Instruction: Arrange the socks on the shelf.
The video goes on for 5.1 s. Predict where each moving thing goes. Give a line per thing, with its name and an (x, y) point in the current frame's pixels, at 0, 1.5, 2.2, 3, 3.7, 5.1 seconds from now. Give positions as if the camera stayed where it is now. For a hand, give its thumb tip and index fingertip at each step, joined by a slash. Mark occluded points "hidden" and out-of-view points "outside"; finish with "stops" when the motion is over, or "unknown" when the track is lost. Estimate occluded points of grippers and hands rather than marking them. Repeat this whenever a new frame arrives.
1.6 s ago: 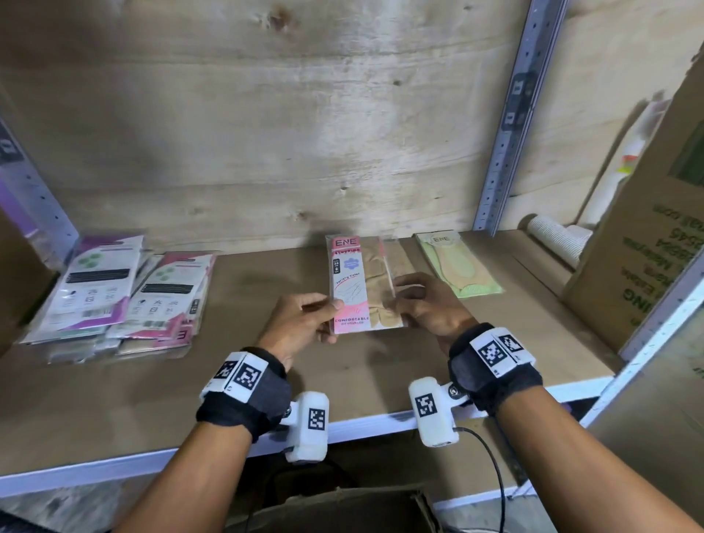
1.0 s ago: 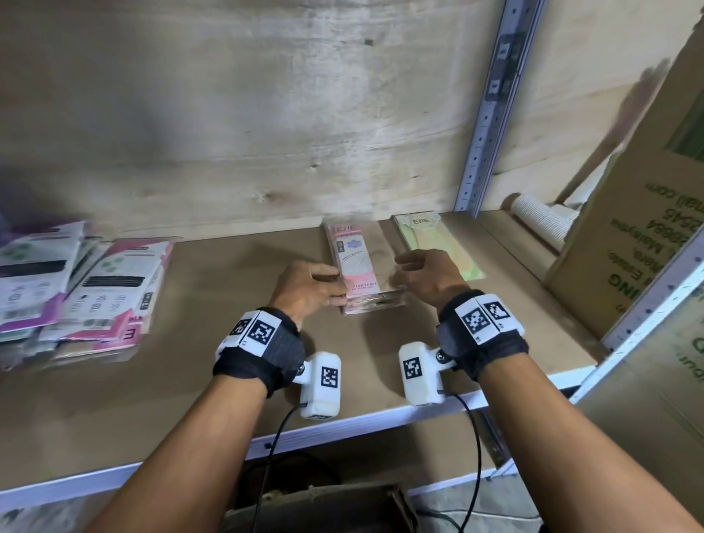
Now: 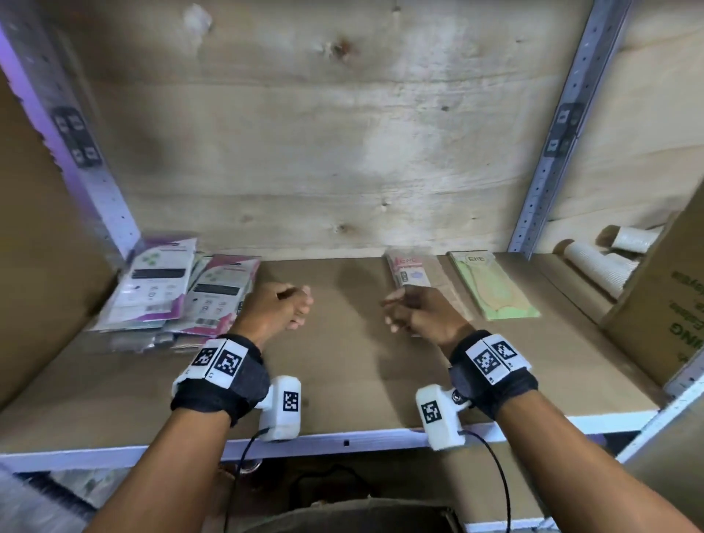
black socks pack with pink label: (216, 293) (214, 291) (223, 281) (346, 317) (373, 361) (383, 369)
left hand: (308, 288)/(308, 301) (175, 284)/(179, 294) (169, 328)/(185, 290) (314, 288)/(322, 292) (333, 289)/(334, 301) (335, 277)/(318, 270)
right hand: (391, 311)/(385, 306) (222, 306)/(234, 306) (244, 276)/(242, 266) (373, 331)/(375, 331) (419, 343)/(409, 349) (395, 360)/(382, 351)

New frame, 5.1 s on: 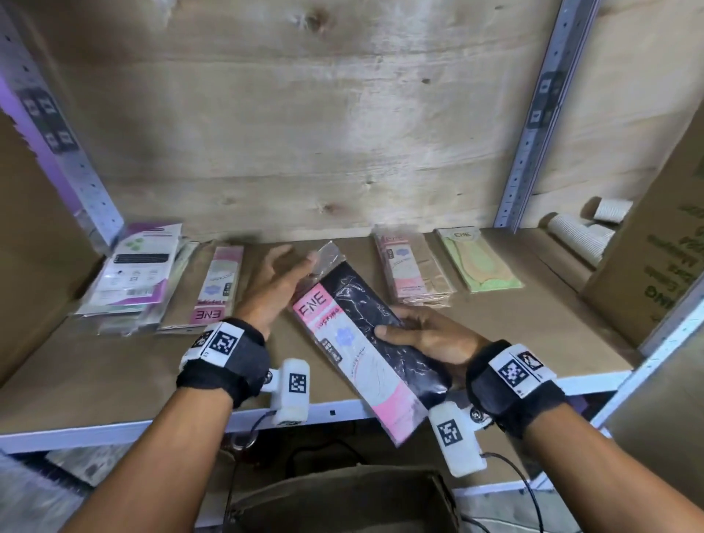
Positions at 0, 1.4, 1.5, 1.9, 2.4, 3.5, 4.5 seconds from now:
black socks pack with pink label: (368, 343) (376, 347) (375, 344) (377, 308) (367, 294) (334, 279) (331, 260)
left hand: (317, 253)/(301, 248) (310, 261)/(311, 299) (308, 260)/(312, 302) (324, 270)/(329, 294) (357, 340)/(354, 335) (320, 306)/(313, 299) (210, 279)/(211, 279)
right hand: (377, 331)/(366, 325) (390, 329)/(383, 325) (388, 328)/(381, 323) (386, 291)/(383, 294) (378, 320)/(382, 300) (342, 303)/(356, 297) (265, 280)/(263, 283)

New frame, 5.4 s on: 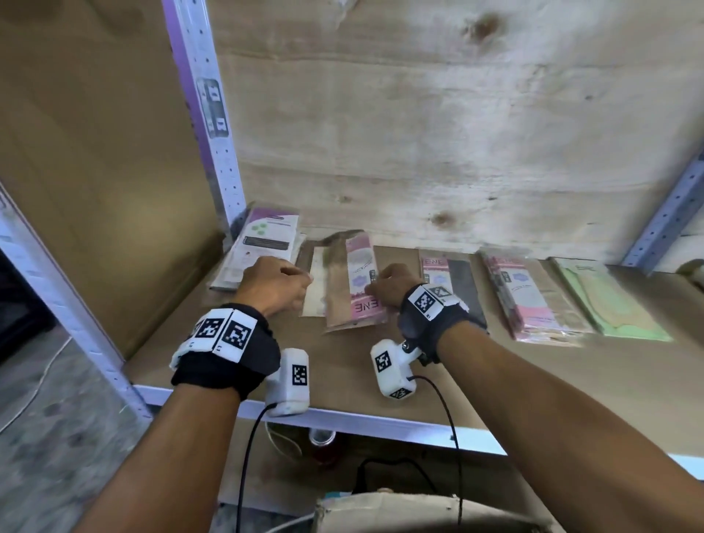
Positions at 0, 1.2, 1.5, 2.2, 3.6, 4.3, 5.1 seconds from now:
second beige socks pack with pink label: (352, 279) (518, 266) (547, 284) (515, 364) (586, 309) (591, 291) (571, 294)
left hand: (311, 276)/(308, 279) (448, 262)/(453, 263) (493, 282)/(484, 285) (466, 273)/(434, 262) (536, 350)/(517, 352) (496, 332)/(513, 322) (493, 344)/(474, 319)
right hand: (369, 290)/(377, 288) (589, 298)/(550, 294) (552, 297)/(532, 291) (525, 336)/(503, 338) (589, 296)/(564, 298) (592, 293)/(571, 287) (566, 304)/(542, 302)

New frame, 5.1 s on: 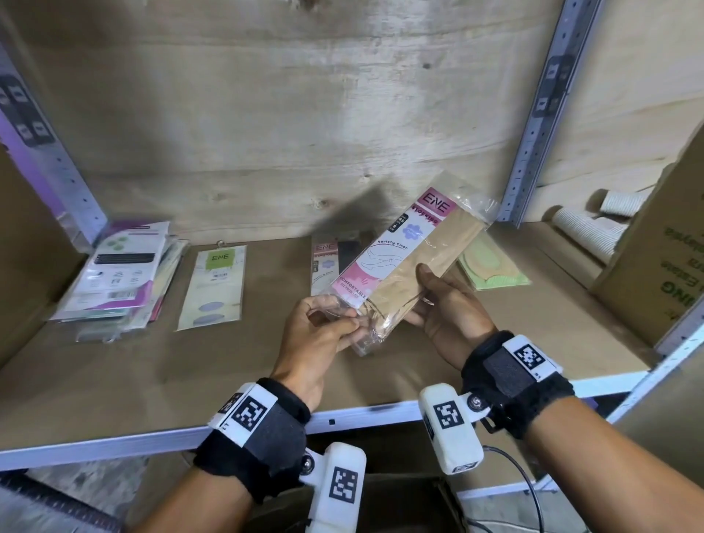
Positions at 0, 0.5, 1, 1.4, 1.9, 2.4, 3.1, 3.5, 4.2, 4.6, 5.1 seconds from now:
second beige socks pack with pink label: (409, 260) (403, 257) (400, 261) (390, 267) (380, 284) (369, 262) (350, 255) (369, 263) (339, 259) (336, 268) (335, 272)
left hand: (356, 322)/(340, 300) (357, 321)/(337, 318) (352, 295)/(355, 294) (353, 303)/(357, 299) (349, 353)/(354, 341) (348, 332)/(352, 318) (356, 320)/(357, 344) (350, 340)/(350, 339) (332, 316)/(315, 288) (322, 309)/(310, 292) (321, 314)/(312, 297)
right hand: (417, 270)/(404, 272) (414, 271)/(402, 269) (414, 268)/(399, 268) (381, 309)/(368, 305) (391, 320)/(377, 313) (392, 309)/(384, 307) (387, 306)/(403, 308) (391, 326)/(387, 315) (365, 299)/(370, 275) (356, 295)/(369, 274) (355, 296)/(367, 283)

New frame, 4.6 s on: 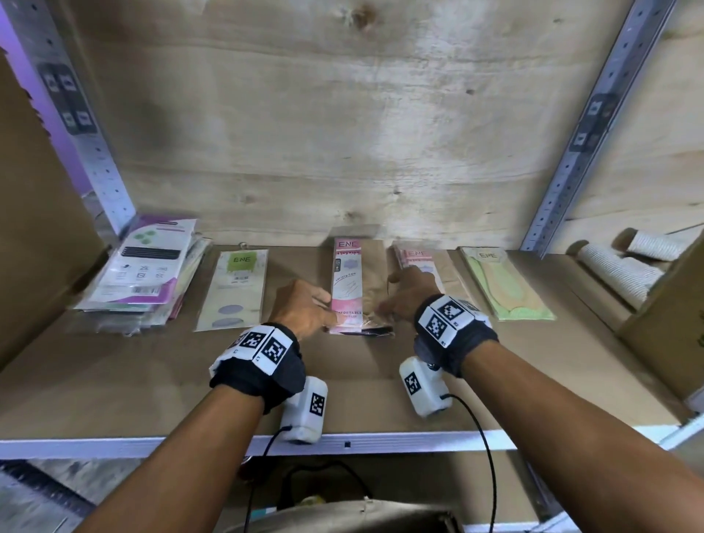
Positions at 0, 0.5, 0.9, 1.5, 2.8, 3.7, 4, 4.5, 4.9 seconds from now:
second beige socks pack with pink label: (361, 284) (360, 287) (351, 285) (420, 252) (439, 279) stops
green pack of grey liner socks: (233, 289) (233, 289) (233, 289) (233, 289) (233, 289) (233, 281) (269, 280) (351, 291) (393, 334)
left hand: (342, 323)/(330, 304) (341, 328)/(333, 310) (331, 323)/(321, 305) (410, 287)/(396, 269) (278, 250)/(282, 268) (158, 261)/(171, 279) (222, 252)/(223, 264) (333, 271)/(333, 274) (348, 297)/(354, 290)
right hand: (379, 313)/(392, 293) (377, 314)/(389, 301) (365, 312)/(376, 283) (450, 282)/(451, 261) (345, 278)/(344, 279) (232, 295)/(256, 283) (282, 281)/(282, 277) (379, 341)/(370, 299) (426, 309)/(424, 298)

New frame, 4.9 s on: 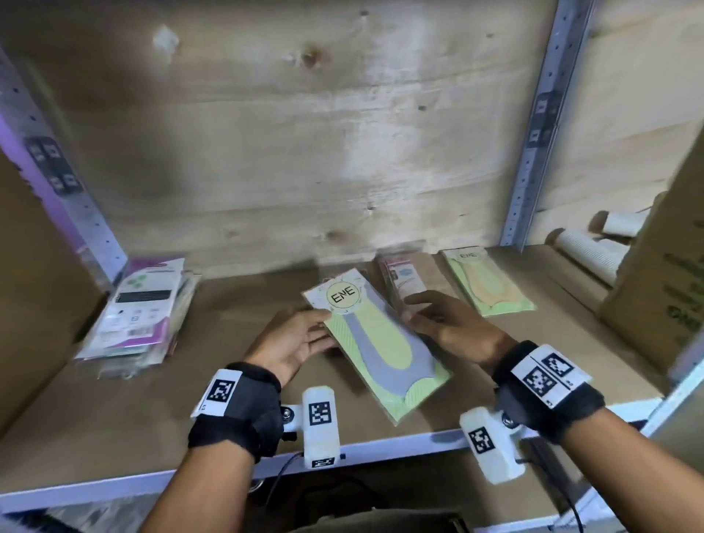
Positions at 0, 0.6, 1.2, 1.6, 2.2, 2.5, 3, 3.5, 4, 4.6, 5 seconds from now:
green pack of grey liner socks: (375, 344) (370, 378) (375, 349) (384, 323) (456, 251) (479, 262) (481, 281) (476, 271) stops
white and purple socks pack: (136, 304) (136, 304) (136, 304) (136, 304) (136, 304) (136, 304) (136, 304) (136, 304) (136, 304) (156, 298) (176, 304)
left hand: (329, 315)/(336, 307) (323, 301)/(324, 313) (356, 321)/(354, 322) (375, 358)/(372, 346) (459, 272)/(440, 263) (481, 272)/(464, 257) (478, 284)/(465, 273) (450, 239)/(434, 246) (232, 307)/(240, 316) (115, 330)/(117, 336) (97, 321)/(102, 326)
right hand: (401, 316)/(400, 306) (394, 370)/(381, 352) (396, 349)/(400, 344) (405, 344)/(405, 332) (485, 283)/(494, 271) (512, 295)/(519, 286) (513, 300)/(517, 296) (503, 274)/(504, 276) (336, 308)/(333, 310) (141, 304)/(167, 313) (163, 323)/(165, 320)

